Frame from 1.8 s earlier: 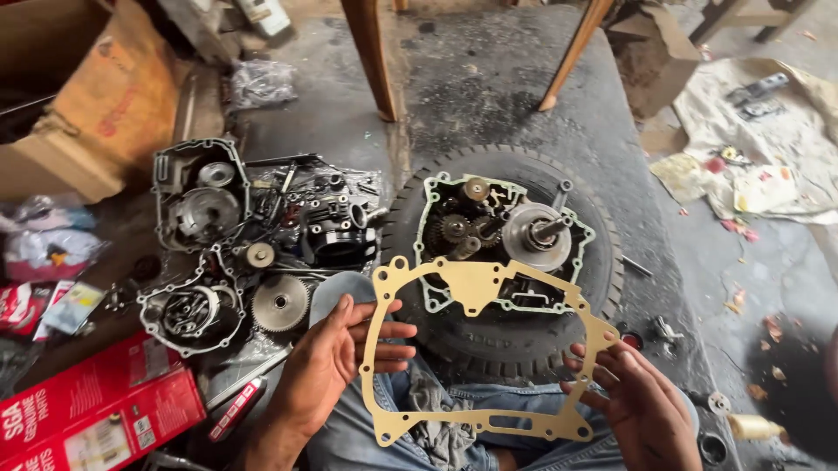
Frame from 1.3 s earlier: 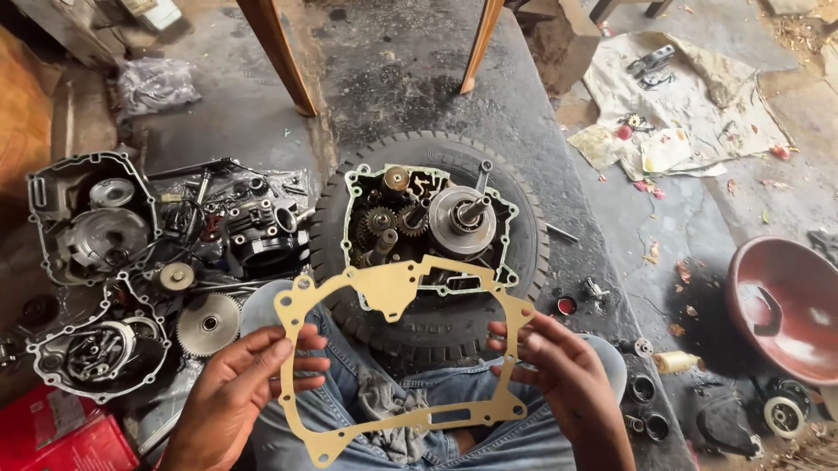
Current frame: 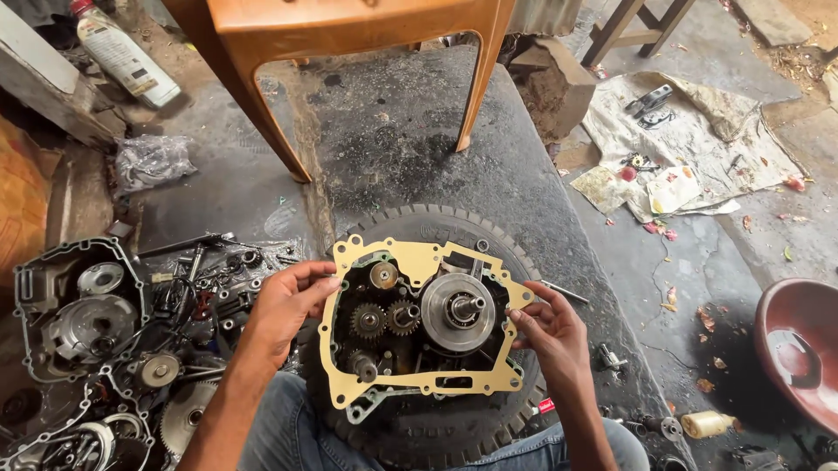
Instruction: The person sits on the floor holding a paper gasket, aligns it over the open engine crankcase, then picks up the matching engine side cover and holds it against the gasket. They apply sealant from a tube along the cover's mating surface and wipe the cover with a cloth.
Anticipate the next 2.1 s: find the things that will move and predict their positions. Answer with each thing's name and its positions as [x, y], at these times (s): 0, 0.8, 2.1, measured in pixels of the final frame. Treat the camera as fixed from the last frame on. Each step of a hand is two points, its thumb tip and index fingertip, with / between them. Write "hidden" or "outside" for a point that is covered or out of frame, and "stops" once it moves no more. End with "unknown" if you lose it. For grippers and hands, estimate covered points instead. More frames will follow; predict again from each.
left hand: [334, 283]/[340, 272] [322, 322]/[315, 304] [320, 336]/[319, 317]
right hand: [514, 314]/[524, 285] [511, 301]/[521, 274] [497, 292]/[520, 269]

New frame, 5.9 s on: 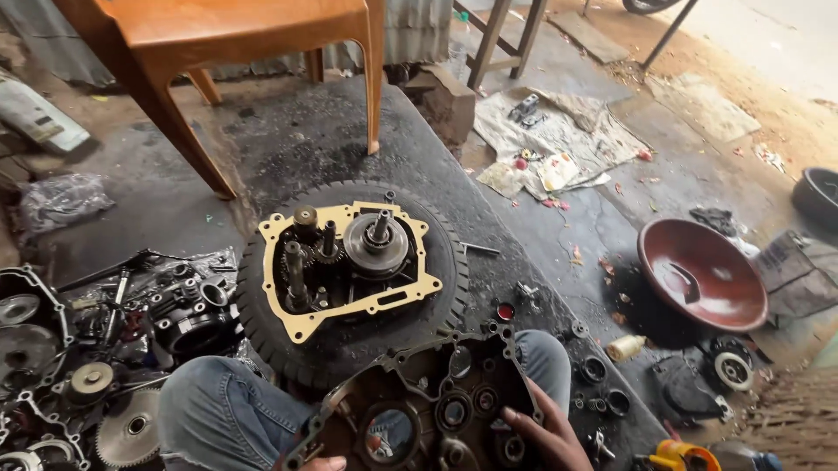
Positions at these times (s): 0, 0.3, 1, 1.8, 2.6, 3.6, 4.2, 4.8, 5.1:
metal crankcase cover with bearings: [419, 408] [435, 421] [414, 415] [425, 442] [424, 437] stops
thin metal scraper blade: hidden hidden hidden [606, 352] [506, 362] [507, 363] [509, 362] [507, 366] [515, 358]
right hand: [510, 405]/[510, 373] [509, 390]/[499, 378] [567, 422]/[567, 409] [626, 377]/[613, 364] [519, 358]/[511, 350] [520, 361]/[509, 351] [523, 363]/[517, 359] [524, 368]/[514, 356] [533, 366]/[524, 351]

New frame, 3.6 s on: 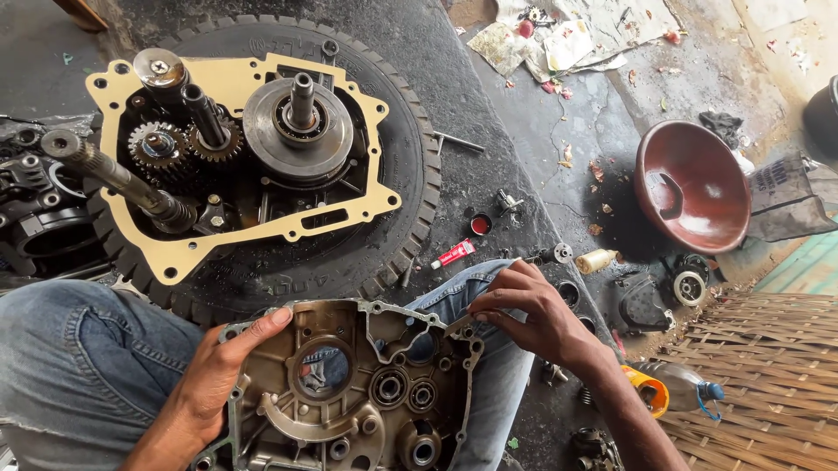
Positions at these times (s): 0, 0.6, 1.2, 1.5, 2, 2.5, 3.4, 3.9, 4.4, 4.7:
thin metal scraper blade: [462, 322] [465, 321] [462, 324] [473, 318] [470, 323] [466, 325] [481, 326] [482, 326] [476, 327] [468, 328]
right hand: [478, 322]/[468, 308] [483, 325]/[475, 318] [482, 329]/[472, 314] [493, 330]/[486, 312] [492, 336]/[487, 318] [491, 335]/[481, 317] [509, 336]/[492, 317] [512, 339]/[497, 320] [501, 337]/[487, 319] [495, 335]/[479, 318]

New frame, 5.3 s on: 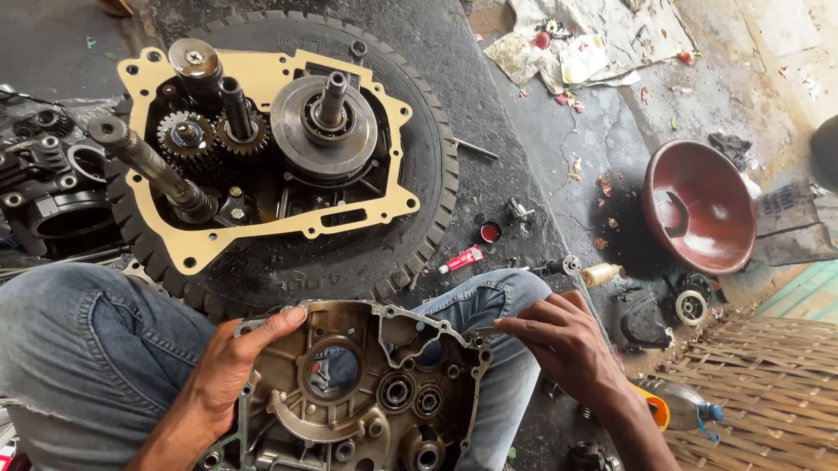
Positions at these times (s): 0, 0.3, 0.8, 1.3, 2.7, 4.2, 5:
left hand: [288, 319]/[305, 335] [290, 314]/[305, 335] [280, 314]/[294, 333] [276, 318]/[285, 330] [278, 318]/[294, 333] stops
right hand: [513, 340]/[496, 323] [505, 321]/[489, 316] [501, 344]/[496, 324] [492, 352]/[492, 326] [487, 358]/[494, 332] stops

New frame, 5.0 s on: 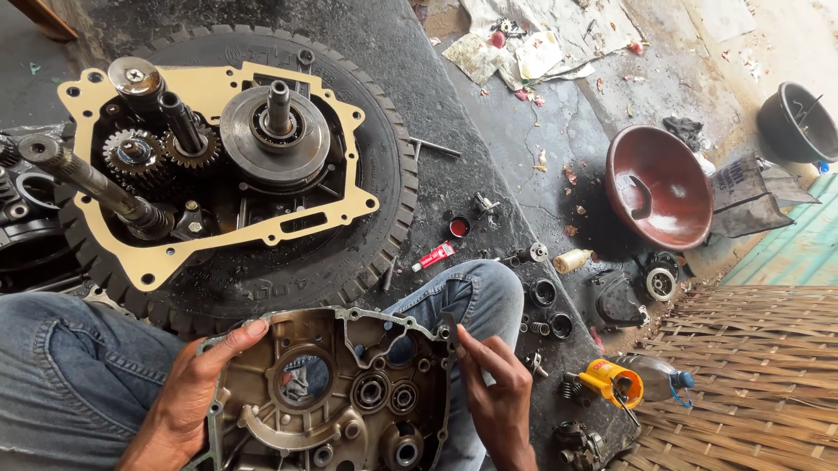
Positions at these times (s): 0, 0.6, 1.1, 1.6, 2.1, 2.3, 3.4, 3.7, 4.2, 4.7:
metal crankcase cover with bearings: [329, 395] [334, 390] [320, 377] stops
thin metal scraper blade: [450, 326] [493, 328] [464, 352] [461, 351] [458, 356] [452, 362] [452, 355] [440, 355] [474, 349] [472, 350]
left hand: [252, 330]/[269, 342] [260, 344]/[265, 335] [292, 293]/[296, 315] [292, 292]/[296, 315] [295, 293]/[299, 316] [298, 291]/[299, 317] [292, 299]/[292, 316] [292, 298]/[288, 317] [290, 296]/[293, 315] [293, 294]/[296, 312]
right hand: [462, 354]/[462, 325] [511, 340]/[506, 321] [489, 354]/[479, 342] [487, 355]/[472, 343] [484, 360]/[469, 347] [477, 361]/[462, 351] [474, 355]/[461, 345] [469, 356]/[454, 346] [493, 350]/[486, 340] [494, 355]/[486, 341]

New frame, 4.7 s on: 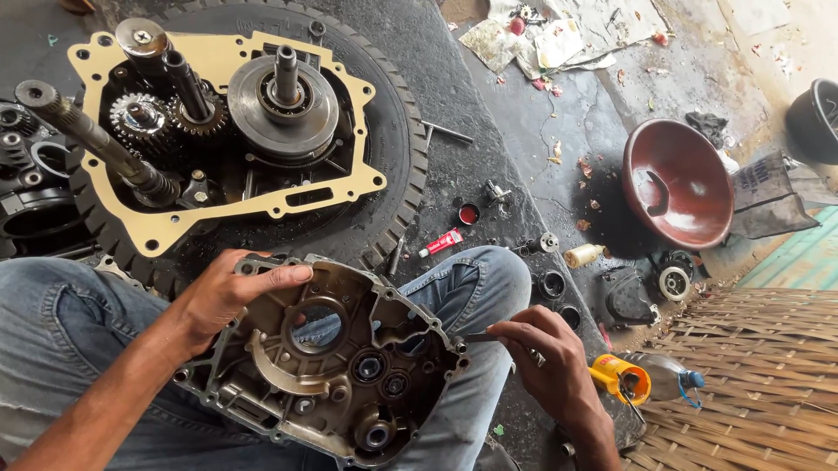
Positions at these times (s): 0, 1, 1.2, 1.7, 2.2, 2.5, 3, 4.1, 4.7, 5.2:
metal crankcase cover with bearings: [325, 358] [324, 363] [322, 362] [325, 364] [327, 359] [316, 363] [336, 376] stops
thin metal scraper blade: [479, 336] [465, 341] [471, 337] [460, 336] [472, 335] [529, 305] [420, 286] [403, 292] [413, 287] hidden
left hand: [302, 273]/[304, 292] [297, 277]/[301, 296] [298, 279]/[304, 297] [299, 277]/[306, 292] [296, 276]/[297, 298] [234, 295]/[267, 308] [232, 344]/[248, 344] [237, 345]/[254, 343] stops
right hand: [502, 342]/[494, 328] [498, 339]/[485, 332] [507, 340]/[493, 328] [506, 338]/[484, 327] [504, 343]/[492, 330] [547, 322]/[548, 301] [426, 307]/[431, 295] [409, 304]/[415, 297] [415, 302]/[417, 295] [393, 303]/[396, 295]

